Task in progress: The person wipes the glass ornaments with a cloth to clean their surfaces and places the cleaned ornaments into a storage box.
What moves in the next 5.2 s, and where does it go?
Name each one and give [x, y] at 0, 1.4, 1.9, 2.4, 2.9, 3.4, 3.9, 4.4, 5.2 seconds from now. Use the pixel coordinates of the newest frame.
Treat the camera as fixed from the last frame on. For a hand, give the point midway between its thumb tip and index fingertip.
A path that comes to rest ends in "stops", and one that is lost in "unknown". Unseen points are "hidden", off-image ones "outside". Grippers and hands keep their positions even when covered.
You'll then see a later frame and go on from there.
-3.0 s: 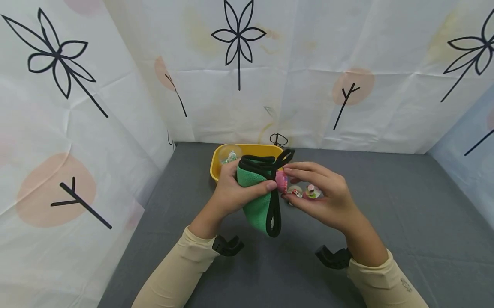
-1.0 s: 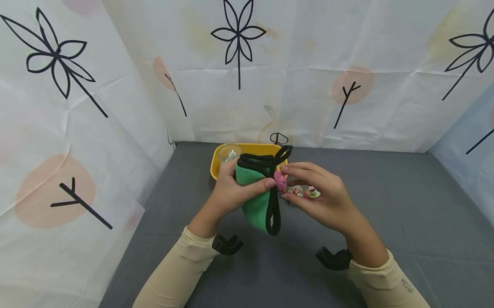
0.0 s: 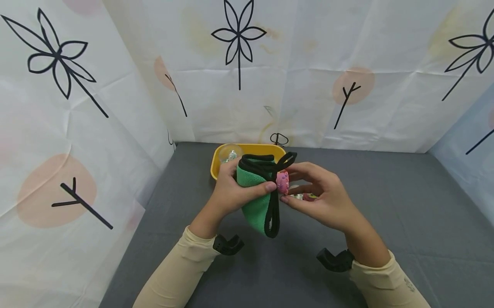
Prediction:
small snow globe with pink base: [281, 181] [298, 176] [303, 175] [295, 179] [291, 182] [289, 182] [288, 184] [288, 186] [283, 186]
right hand: [283, 190] [302, 175] [293, 173] [291, 183] [288, 184] [285, 183] [284, 183] [288, 190] [287, 192]

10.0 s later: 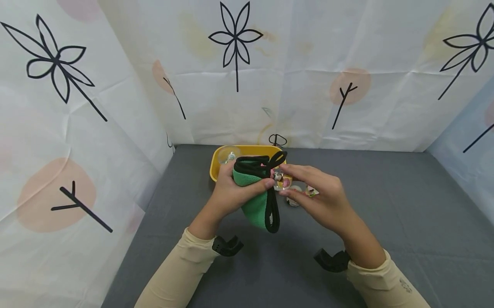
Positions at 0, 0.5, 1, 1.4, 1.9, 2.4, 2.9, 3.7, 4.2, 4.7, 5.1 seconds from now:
green cloth with black trim: [255, 187] [258, 188] [260, 191] [258, 190] [257, 189] [259, 191] [257, 190] [245, 180] [219, 168] [206, 166] [197, 161]
small snow globe with pink base: [279, 178] [280, 179] [280, 180] [280, 179] [280, 178] [281, 177] [281, 178] [293, 160] [283, 160] [270, 166] [257, 168]
left hand: [267, 174] [270, 176] [272, 179] [271, 176] [269, 175] [270, 176] [266, 176] [254, 164] [226, 150] [210, 146] [199, 140]
right hand: [281, 183] [284, 183] [286, 181] [284, 180] [282, 186] [284, 182] [286, 179] [302, 164] [288, 164] [272, 166] [258, 166]

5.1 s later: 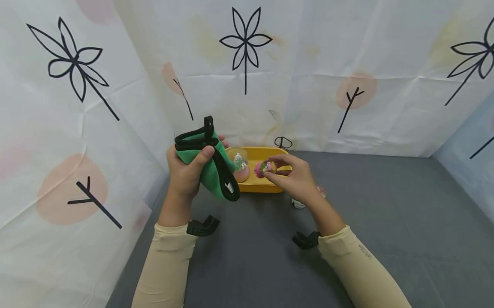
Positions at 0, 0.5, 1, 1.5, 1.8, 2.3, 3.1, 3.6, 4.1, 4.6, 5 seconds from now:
green cloth with black trim: [208, 160] [202, 158] [201, 158] [204, 158] [204, 159] [206, 160] [210, 160] [215, 163] [221, 165] [226, 168] [229, 169]
small snow globe with pink base: [265, 169] [254, 172] [252, 173] [251, 173] [251, 174] [250, 175] [252, 176] stops
left hand: [211, 140] [203, 137] [203, 137] [206, 137] [206, 138] [209, 139] [212, 140] [219, 143] [227, 146] [233, 148] [236, 150]
right hand: [266, 167] [255, 169] [252, 172] [251, 174] [250, 175] [251, 174] [259, 169] [278, 171] [302, 175] [314, 182] [317, 188]

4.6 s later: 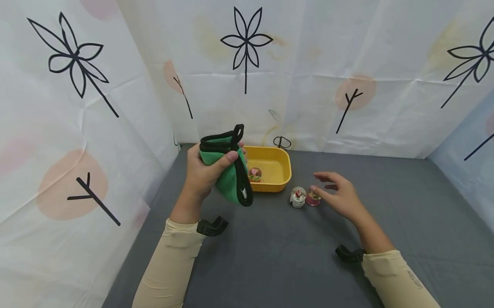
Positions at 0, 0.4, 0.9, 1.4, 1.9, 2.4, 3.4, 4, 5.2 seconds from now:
green cloth with black trim: [227, 166] [229, 167] [230, 167] [231, 167] [232, 168] [231, 169] [237, 172] [246, 175] [252, 180]
small snow globe with pink base: [313, 197] [313, 197] [314, 196] [315, 195] [315, 195] [314, 196] [313, 182] [293, 173] [271, 172]
left hand: [234, 147] [237, 148] [237, 148] [239, 148] [240, 149] [239, 150] [245, 154] [255, 157] [261, 161]
right hand: [313, 182] [316, 187] [316, 192] [316, 194] [316, 196] [315, 199] [314, 187] [295, 180] [269, 176]

